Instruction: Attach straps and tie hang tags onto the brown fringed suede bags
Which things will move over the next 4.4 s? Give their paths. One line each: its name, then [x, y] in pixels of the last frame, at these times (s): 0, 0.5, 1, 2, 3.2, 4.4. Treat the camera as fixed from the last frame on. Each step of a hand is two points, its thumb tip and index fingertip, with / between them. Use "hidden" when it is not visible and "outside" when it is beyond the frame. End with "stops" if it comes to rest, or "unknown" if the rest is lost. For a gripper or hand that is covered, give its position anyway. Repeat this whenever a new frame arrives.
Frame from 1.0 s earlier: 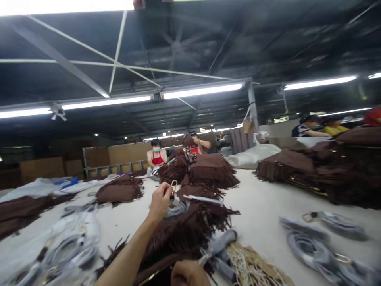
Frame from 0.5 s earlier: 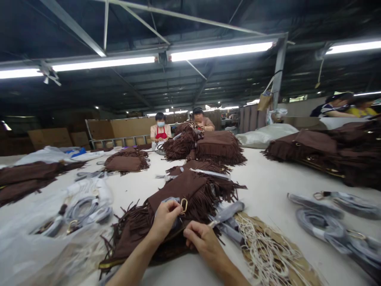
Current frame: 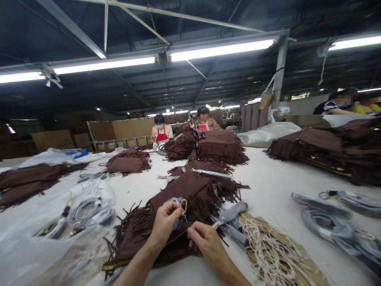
coiled grey strap with gold clasp: [174, 209] [176, 208] [174, 210] [173, 213] [173, 219] [173, 219]
left hand: [184, 208]/[180, 215] [190, 220]/[187, 224] [183, 224]/[189, 230] [189, 220]/[186, 223] [193, 233]/[192, 240] [192, 233]/[193, 240]
right hand: [188, 229]/[190, 240] [189, 229]/[190, 240] [188, 233]/[190, 246] [197, 224]/[199, 228] [197, 226]/[195, 217] [197, 228]/[196, 224]

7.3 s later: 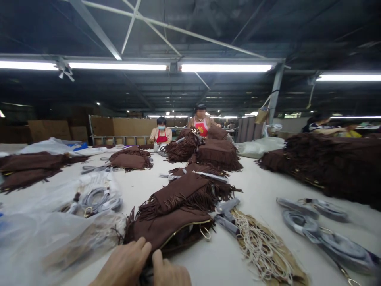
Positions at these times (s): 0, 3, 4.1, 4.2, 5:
left hand: [133, 266]/[145, 264] outside [191, 218]/[199, 224] [195, 232]/[205, 242] [208, 243]/[215, 247]
right hand: [160, 270]/[153, 263] outside [221, 238]/[212, 235] [221, 245]/[209, 238] [223, 243]/[216, 240]

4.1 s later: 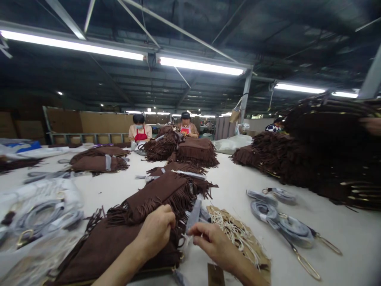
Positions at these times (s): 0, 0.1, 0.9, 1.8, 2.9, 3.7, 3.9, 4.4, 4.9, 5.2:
left hand: [166, 224]/[175, 230] [170, 239]/[181, 248] [184, 248]/[192, 251] [200, 233]/[195, 248] [195, 233]/[188, 243] [183, 254]/[193, 250] [187, 244]/[193, 255] [185, 239]/[196, 238] [185, 242]/[195, 243] [186, 241]/[197, 241]
right hand: [196, 242]/[188, 240] [198, 247]/[185, 242] [199, 246]/[192, 244] [196, 234]/[200, 238] [195, 237]/[192, 241] [199, 249]/[204, 254] [198, 245]/[201, 250] [198, 233]/[203, 241] [198, 235]/[200, 243] [198, 238]/[198, 245]

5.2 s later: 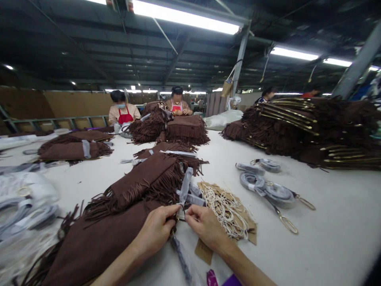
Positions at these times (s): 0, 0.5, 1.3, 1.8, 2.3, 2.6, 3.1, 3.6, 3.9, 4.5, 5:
kraft hang tag with white string: [204, 250] [205, 251] [198, 252] [193, 247] [193, 245] [192, 244] [201, 233] [190, 245] [189, 244] [186, 237] [176, 225]
left hand: [174, 223]/[185, 221] [171, 223]/[186, 209] [174, 215]/[186, 208] [165, 204]/[169, 186] [173, 216]/[177, 220] [174, 215]/[177, 219] [174, 213]/[175, 218] [173, 209]/[172, 212] [175, 211]/[176, 212] [175, 215]/[173, 218] [176, 212]/[172, 215]
right hand: [187, 217]/[187, 224] [187, 218]/[186, 224] [178, 217]/[177, 224] [179, 211]/[177, 214] [178, 206]/[180, 212] [181, 205]/[184, 211] [192, 190]/[189, 195] [173, 216]/[175, 217] [176, 215]/[177, 219] [177, 208]/[181, 212] [181, 229]/[182, 226]

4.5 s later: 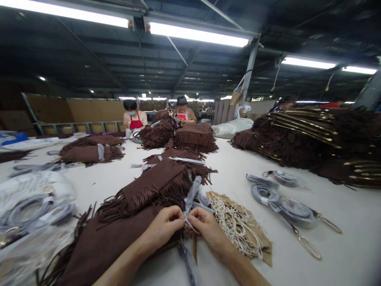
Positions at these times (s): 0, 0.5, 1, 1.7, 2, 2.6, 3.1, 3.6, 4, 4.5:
brown fringed suede bag: [116, 249] [116, 249] [116, 249] [116, 249] [116, 249] [116, 249] [122, 240] [111, 209] [76, 146] [80, 156]
brown fringed suede bag: [152, 184] [152, 184] [152, 184] [152, 184] [152, 184] [152, 184] [152, 184] [152, 184] [152, 184] [152, 171]
kraft hang tag with white string: [195, 248] [185, 234] [186, 222] [186, 232] [181, 222] [170, 199] [176, 218] hidden hidden hidden
left hand: [184, 223]/[182, 226] [186, 220]/[181, 222] [181, 209]/[175, 214] [186, 217]/[188, 222] [171, 217]/[176, 215] [165, 197]/[163, 202] [160, 237]/[164, 227] [115, 154]/[118, 153] [110, 151]/[107, 137] [134, 170]/[142, 169]
right hand: [186, 217]/[190, 221] [190, 239]/[191, 236] [192, 225]/[195, 233] [190, 232]/[184, 234] [190, 226]/[188, 234] [188, 222]/[178, 207] [190, 229]/[178, 224] unknown

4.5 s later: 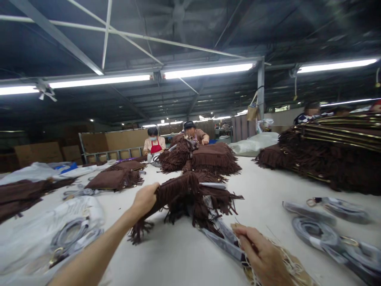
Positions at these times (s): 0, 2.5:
brown fringed suede bag: [170, 197] outside
left hand: [154, 195]/[161, 195] outside
right hand: [239, 237]/[233, 233] outside

